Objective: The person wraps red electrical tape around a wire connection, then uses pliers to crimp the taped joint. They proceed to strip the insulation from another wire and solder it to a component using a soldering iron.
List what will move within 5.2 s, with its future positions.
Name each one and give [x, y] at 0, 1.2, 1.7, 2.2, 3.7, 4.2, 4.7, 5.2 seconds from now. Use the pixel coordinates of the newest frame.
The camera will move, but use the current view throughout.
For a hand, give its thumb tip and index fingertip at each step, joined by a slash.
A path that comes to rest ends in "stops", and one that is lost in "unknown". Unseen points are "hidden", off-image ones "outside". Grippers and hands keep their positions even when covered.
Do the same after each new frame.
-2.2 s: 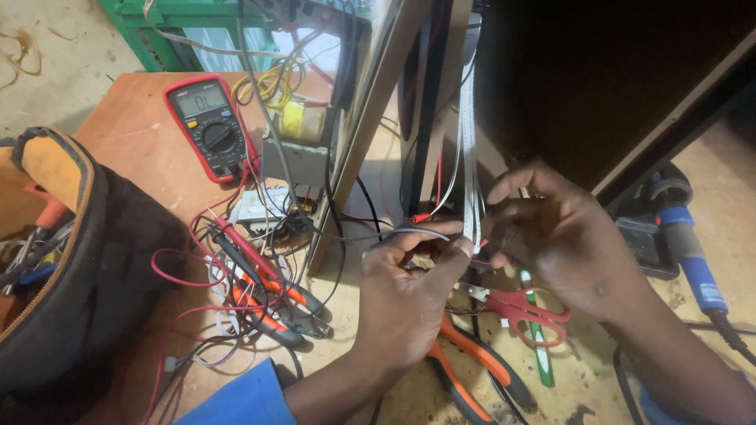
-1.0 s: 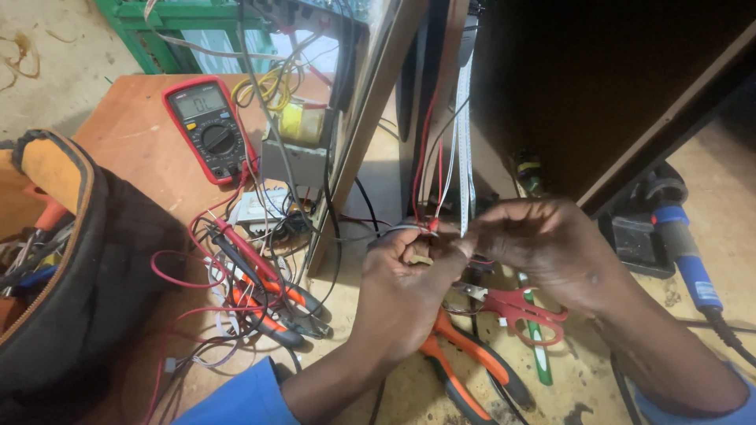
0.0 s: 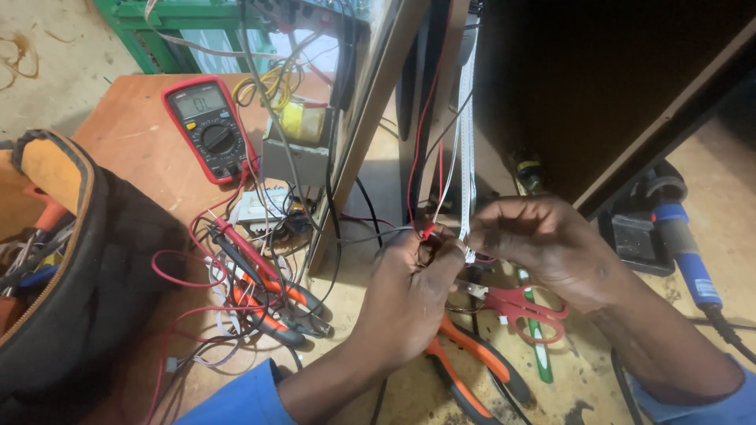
orange and black combination pliers: [450, 345] [450, 345] [450, 345] [450, 345] [450, 345] [483, 328] [554, 253] [535, 260]
white ribbon cable: [467, 159] [475, 159] [477, 152] [465, 160] [455, 164] [456, 171] stops
thin wires with red connector: [426, 233] [437, 232] [410, 242] [425, 221] [430, 220] [440, 221] [444, 223] [447, 226]
left hand: [466, 252]/[448, 273] [476, 236]/[487, 232] [481, 247]/[489, 249] [460, 233]/[468, 234] [447, 235]/[451, 241] [450, 236]/[424, 214] [452, 240]/[423, 211] [447, 245]/[436, 215]
right hand: [475, 245]/[466, 251] [492, 243]/[479, 243] [489, 259]/[479, 252] [510, 220]/[497, 222] [447, 407]/[464, 335] [488, 336]/[468, 327] [571, 289]/[567, 253] [558, 294]/[560, 257]

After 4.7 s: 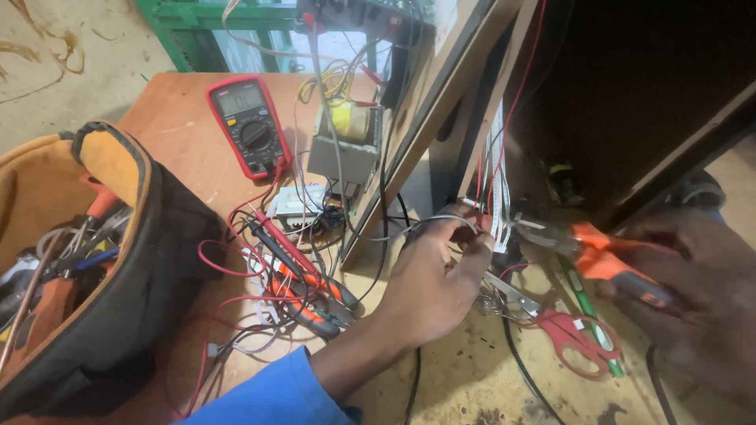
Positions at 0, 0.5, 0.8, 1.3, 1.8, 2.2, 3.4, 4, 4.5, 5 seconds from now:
orange and black combination pliers: [594, 253] [577, 259] [609, 244] [642, 254] [588, 272] [578, 269] [554, 204] [540, 200] [548, 196] [555, 200]
white ribbon cable: [499, 171] [498, 173] [501, 174] [501, 175] [502, 175] [503, 175] [508, 163] [507, 154] [512, 168] [515, 170]
thin wires with red connector: [482, 221] [485, 224] [488, 222] [488, 223] [489, 224] [488, 224] [494, 231] [487, 230] [483, 237] [479, 243]
left hand: [492, 236]/[457, 209] [486, 241]/[470, 213] [487, 239]/[473, 213] [489, 244]/[468, 214] [491, 244]/[469, 211] [491, 245]/[470, 215] [505, 247]/[487, 219] [498, 254]/[502, 226] [505, 229]/[505, 233] [506, 257]/[502, 236]
right hand: [606, 290]/[601, 255] [593, 294]/[595, 259] [633, 274]/[621, 257] [679, 253]/[609, 259] [596, 303]/[588, 280] [594, 296]/[571, 268] [537, 239]/[532, 242] [528, 256]/[521, 251] [544, 259]/[542, 245] [550, 267]/[555, 258]

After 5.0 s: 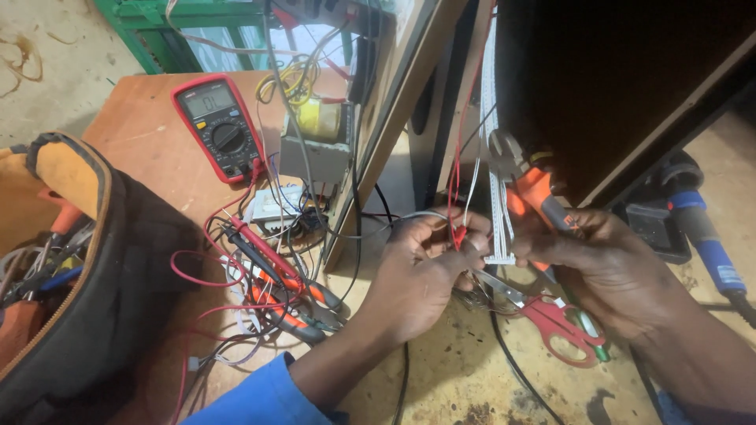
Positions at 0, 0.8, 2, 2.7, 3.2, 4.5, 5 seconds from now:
orange and black combination pliers: [530, 189] [524, 193] [527, 190] [536, 187] [542, 189] [589, 269] [587, 249]
thin wires with red connector: [458, 236] [454, 234] [454, 239] [463, 254] [454, 250] [463, 240] [475, 237]
left hand: [485, 249]/[482, 228] [482, 246]/[489, 249] [485, 254]/[483, 255] [492, 250]/[492, 268] [498, 251]/[499, 277] [493, 247]/[488, 256] [495, 246]/[500, 261]
right hand: [530, 256]/[534, 247] [523, 254]/[517, 248] [500, 254]/[497, 261] [502, 262]/[504, 262] [525, 248]/[510, 244] [598, 299]/[587, 271] [583, 282]/[577, 274]

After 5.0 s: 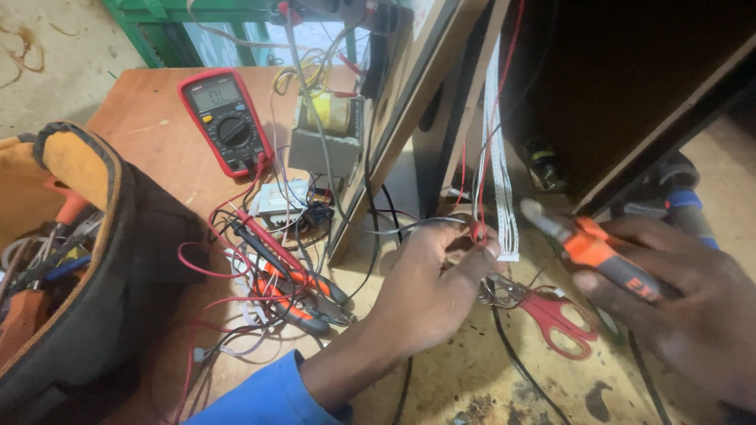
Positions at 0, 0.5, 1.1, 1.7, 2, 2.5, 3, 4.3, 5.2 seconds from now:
orange and black combination pliers: [587, 246] [546, 214] [582, 196] [546, 215] [540, 218] [549, 197] [541, 197] [586, 260] [568, 281]
thin wires with red connector: [478, 233] [468, 234] [474, 232] [468, 236] [464, 236] stops
left hand: [499, 241]/[503, 256] [481, 234]/[495, 242] [484, 247]/[495, 242] [501, 243]/[501, 248] [505, 247]/[513, 260] [506, 255]/[509, 258] [510, 257]/[497, 252] [503, 258]/[505, 266] [496, 253]/[494, 247]
right hand: [583, 277]/[577, 270] [526, 262]/[520, 274] [561, 246]/[558, 245] [524, 265]/[511, 249] [510, 268]/[508, 260] [524, 233]/[519, 216] [526, 241]/[521, 250] [578, 291]/[586, 265] [565, 313]/[583, 285]

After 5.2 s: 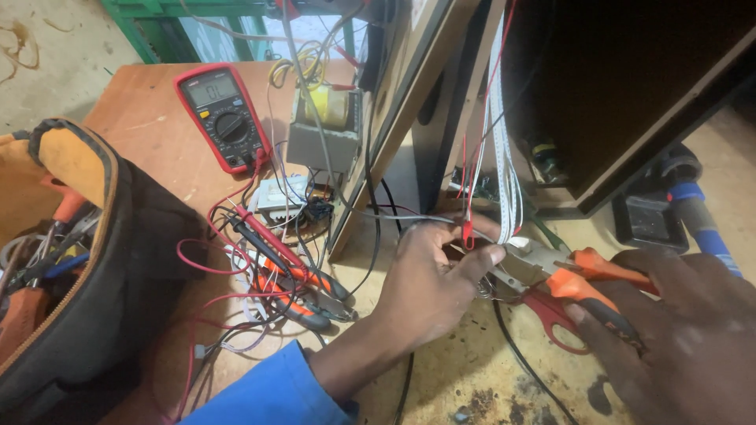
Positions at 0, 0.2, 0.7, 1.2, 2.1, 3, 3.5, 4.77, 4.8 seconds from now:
orange and black combination pliers: [575, 275] [572, 274] [572, 271] [598, 275] [609, 235] stops
white ribbon cable: [502, 153] [501, 154] [500, 157] [495, 155] [502, 146] [515, 127] [519, 112] [497, 109] [497, 110]
thin wires with red connector: [465, 230] [462, 228] [463, 230] [459, 219] [468, 214] [404, 211] stops
grey cable: [419, 217] [417, 215] [417, 215] [415, 216] [417, 214] [447, 215] hidden [370, 257] [370, 257]
left hand: [502, 247]/[500, 240] [496, 247]/[497, 236] [494, 249]/[497, 241] [494, 251]/[496, 240] [501, 238]/[462, 218] [517, 260]/[477, 283] [523, 232]/[562, 192] [488, 224]/[522, 193] [488, 223]/[522, 193]
right hand: [572, 307]/[590, 278] [576, 308]/[588, 277] [567, 298]/[583, 267] [591, 299]/[586, 293] [525, 236]/[540, 223] [566, 201]/[557, 212] [566, 213]/[561, 209] [573, 198]/[567, 179] [567, 200]/[563, 182]

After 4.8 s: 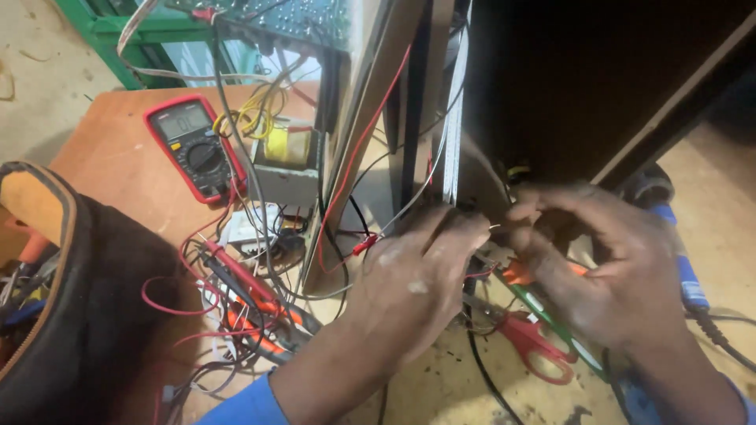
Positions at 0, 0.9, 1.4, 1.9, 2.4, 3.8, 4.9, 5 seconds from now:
white ribbon cable: [452, 142] [490, 160] [491, 159] [497, 160] [487, 156] [493, 152] stops
grey cable: [331, 293] [331, 293] [412, 272] [366, 273] [365, 277] [349, 269] [343, 253] [344, 254]
left hand: [449, 254]/[479, 224] [461, 314]/[427, 312] [445, 279]/[411, 298] [444, 300]/[462, 261] [459, 284]/[479, 256] [455, 287]/[477, 248] [483, 270]/[489, 259] [479, 271]/[492, 263]
right hand: [520, 233]/[518, 213] [569, 217]/[564, 232] [573, 223]/[567, 237] [568, 244]/[571, 238] [518, 270]/[538, 259] [507, 265]/[566, 244] [490, 285]/[545, 271] [490, 292]/[536, 272]

